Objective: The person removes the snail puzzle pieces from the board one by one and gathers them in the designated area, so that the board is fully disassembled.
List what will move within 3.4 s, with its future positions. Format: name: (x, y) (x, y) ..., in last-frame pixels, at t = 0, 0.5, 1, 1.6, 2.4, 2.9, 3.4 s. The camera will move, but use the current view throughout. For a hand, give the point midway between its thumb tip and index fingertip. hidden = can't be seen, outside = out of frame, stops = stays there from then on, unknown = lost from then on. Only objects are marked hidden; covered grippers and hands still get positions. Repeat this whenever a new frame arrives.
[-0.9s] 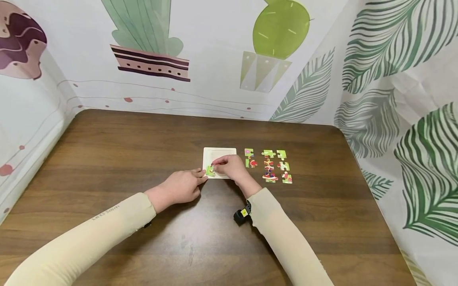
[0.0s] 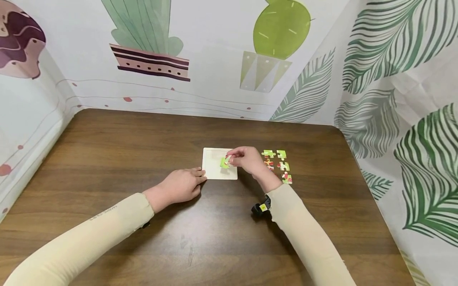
green jigsaw puzzle piece: (225, 163) (241, 167) (248, 174) stops
right hand: (229, 159) (245, 162) (251, 169) stops

